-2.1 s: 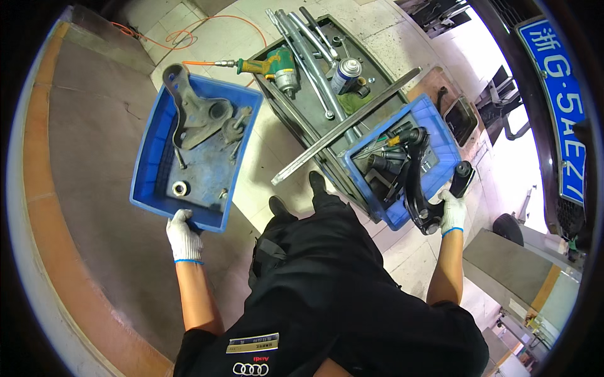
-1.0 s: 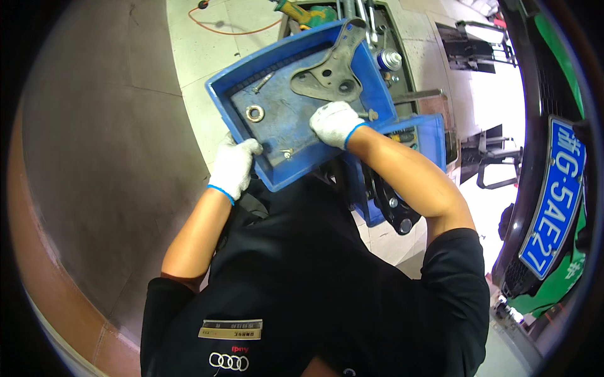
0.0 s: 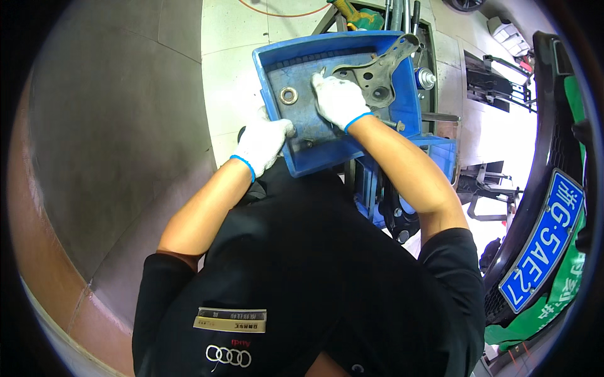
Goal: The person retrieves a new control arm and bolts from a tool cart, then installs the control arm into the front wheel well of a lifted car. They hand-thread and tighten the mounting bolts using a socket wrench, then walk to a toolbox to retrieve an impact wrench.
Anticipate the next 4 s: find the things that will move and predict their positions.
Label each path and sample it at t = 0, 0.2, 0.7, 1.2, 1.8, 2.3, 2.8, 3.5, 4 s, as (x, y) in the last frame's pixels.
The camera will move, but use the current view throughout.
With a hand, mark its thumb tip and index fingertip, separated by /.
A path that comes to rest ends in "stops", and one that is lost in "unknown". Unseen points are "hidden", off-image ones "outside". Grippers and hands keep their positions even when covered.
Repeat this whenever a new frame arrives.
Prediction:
blue plastic parts bin: (335, 100) (335, 100) (337, 98) (337, 99) (336, 97) (335, 95) (227, 63) (250, 81) (228, 77)
grey triangular metal bracket: (375, 75) (375, 75) (376, 75) (404, 75) (424, 80) (377, 67) (253, 16) (276, 64) hidden
steel mounting bolt: (321, 74) (321, 74) hidden hidden hidden hidden hidden (324, 273) (315, 349)
left hand: (291, 127)/(288, 109) (291, 131)/(286, 116) (290, 125)/(289, 109) (288, 128)/(288, 108) (290, 119)/(286, 106) (282, 125)/(283, 106) (178, 110)/(176, 101) (216, 96)/(216, 91) (222, 83)/(218, 87)
right hand: (319, 92)/(319, 82) (313, 94)/(315, 90) (423, 42)/(432, 31) (463, 64)/(468, 52) (477, 53)/(485, 49) (420, 42)/(426, 29) (445, 116)/(444, 111) (338, 280)/(347, 265) (329, 356)/(329, 347)

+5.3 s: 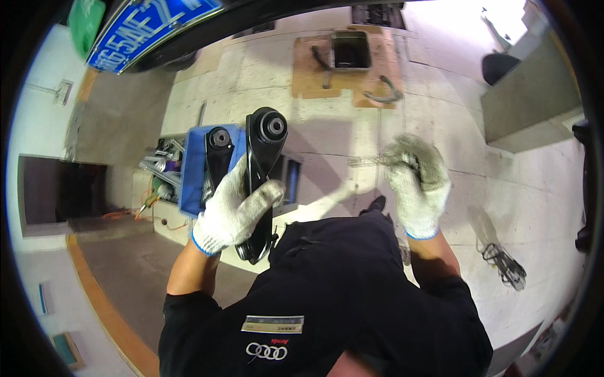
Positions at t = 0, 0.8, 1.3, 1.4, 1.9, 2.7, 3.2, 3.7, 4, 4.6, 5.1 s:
black U-shaped control arm: (257, 203) (482, 144) (509, 132) (514, 133) (532, 125) (486, 98) (434, 112) (417, 126) (419, 127) (422, 123) (422, 123)
steel mounting bolt: (366, 161) (520, 135) (533, 137) (536, 136) (548, 128) hidden hidden (427, 81) (424, 88) (416, 102) (403, 110)
left hand: (280, 185)/(275, 156) (493, 154)/(493, 144) (517, 152)/(515, 144) (522, 152)/(519, 142) (540, 141)/(534, 131) (481, 81)/(473, 85) (433, 96)/(423, 99) (419, 109)/(408, 111) (418, 109)/(407, 113) (415, 100)/(415, 100) (395, 115)/(398, 114)
right hand: (392, 168)/(401, 140) (520, 145)/(528, 134) (529, 143)/(537, 138) (532, 142)/(537, 138) (549, 131)/(550, 129) (492, 102)/(492, 110) (451, 106)/(451, 112) (429, 84)/(426, 84) (420, 86)/(416, 85) (420, 101)/(417, 102) (418, 93)/(415, 90)

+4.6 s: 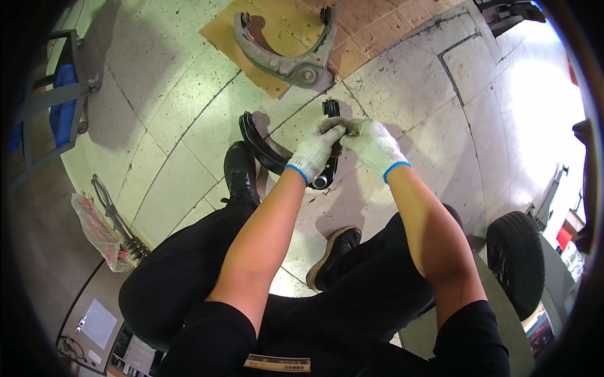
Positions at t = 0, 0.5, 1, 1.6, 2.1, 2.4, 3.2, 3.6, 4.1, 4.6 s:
black U-shaped control arm: (310, 176) (310, 176) (310, 176) (310, 176) (310, 176) (310, 176) (306, 175) (306, 174) (310, 173) (296, 163)
steel mounting bolt: (342, 130) (305, 112) (314, 109) (325, 106) (327, 107) (327, 107) (327, 107) (327, 107) (325, 107) (323, 86)
steel mounting bolt: hidden hidden hidden hidden hidden hidden (269, 118) (258, 120) (257, 119) (240, 95)
left hand: (343, 124)/(348, 123) (281, 106)/(289, 109) (299, 103)/(304, 107) (323, 104)/(309, 114) (230, 80)/(227, 74) (220, 137)/(218, 134) (253, 134)/(243, 126) (240, 129)/(237, 122) (240, 129)/(241, 122) (219, 101)/(226, 100)
right hand: (347, 139)/(344, 132) (367, 122)/(373, 108) (378, 120)/(386, 106) (329, 326)/(313, 325) (255, 356)/(248, 346) (281, 152)/(280, 141) (275, 112)/(283, 117) (266, 129)/(283, 115) (342, 141)/(346, 149) (310, 150)/(318, 145)

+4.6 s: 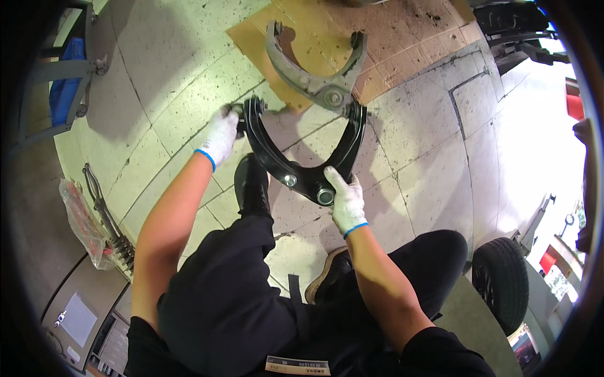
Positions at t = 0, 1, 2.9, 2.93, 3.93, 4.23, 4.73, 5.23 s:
black U-shaped control arm: (310, 182) (326, 84) (322, 192) stops
steel mounting bolt: (348, 110) (357, 36) (349, 135) (349, 135) hidden hidden hidden hidden
steel mounting bolt: (261, 106) (282, 21) hidden hidden hidden hidden hidden hidden
left hand: (237, 108)/(244, 108) (267, 30)/(272, 28) (285, 130)/(286, 126) (285, 130)/(286, 126) (323, 170)/(323, 172) (304, 179)/(309, 180) (301, 161)/(306, 174) (273, 171)/(284, 164)
right hand: (326, 171)/(331, 166) (351, 79)/(348, 81) (345, 173)/(367, 156) (347, 169)/(367, 150) (331, 142)/(323, 134) (311, 143)/(305, 135) (316, 171)/(323, 146) (309, 204)/(312, 182)

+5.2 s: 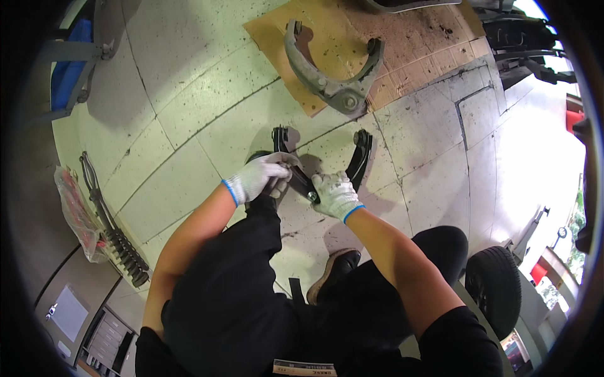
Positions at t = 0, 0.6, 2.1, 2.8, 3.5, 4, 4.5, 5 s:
black U-shaped control arm: (327, 193) (396, 219) (446, 312) hidden hidden hidden hidden hidden
left hand: (284, 171)/(294, 165) (323, 102)/(317, 109) (447, 264)/(433, 250) unknown
right hand: (315, 205)/(319, 184) (377, 227)/(394, 202) (474, 288)/(468, 276) unknown

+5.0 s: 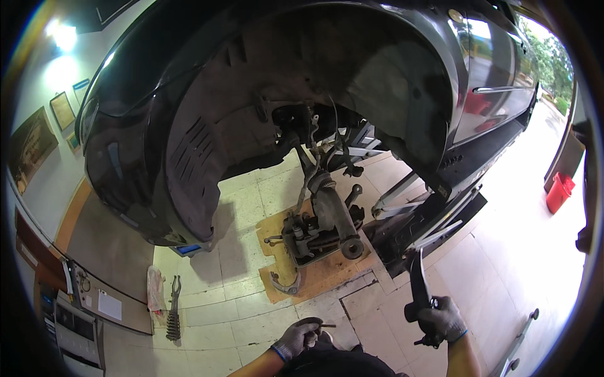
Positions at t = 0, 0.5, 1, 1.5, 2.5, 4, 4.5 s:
black U-shaped control arm: (422, 300) (435, 162) (317, 90) (267, 73) (273, 63) (272, 57) (274, 65)
steel mounting bolt: (327, 326) (303, 287) (265, 210) hidden hidden hidden hidden
left hand: (315, 325)/(319, 325) (288, 286)/(293, 284) (266, 232)/(263, 221) (258, 102)/(257, 109) (249, 66)/(280, 76) (272, 63)/(275, 77) (281, 77)/(280, 80)
right hand: (421, 314)/(418, 311) (438, 180)/(432, 170) (298, 91)/(311, 86) (256, 81)/(267, 71) (260, 74)/(276, 61) (253, 66)/(269, 64) (254, 75)/(265, 62)

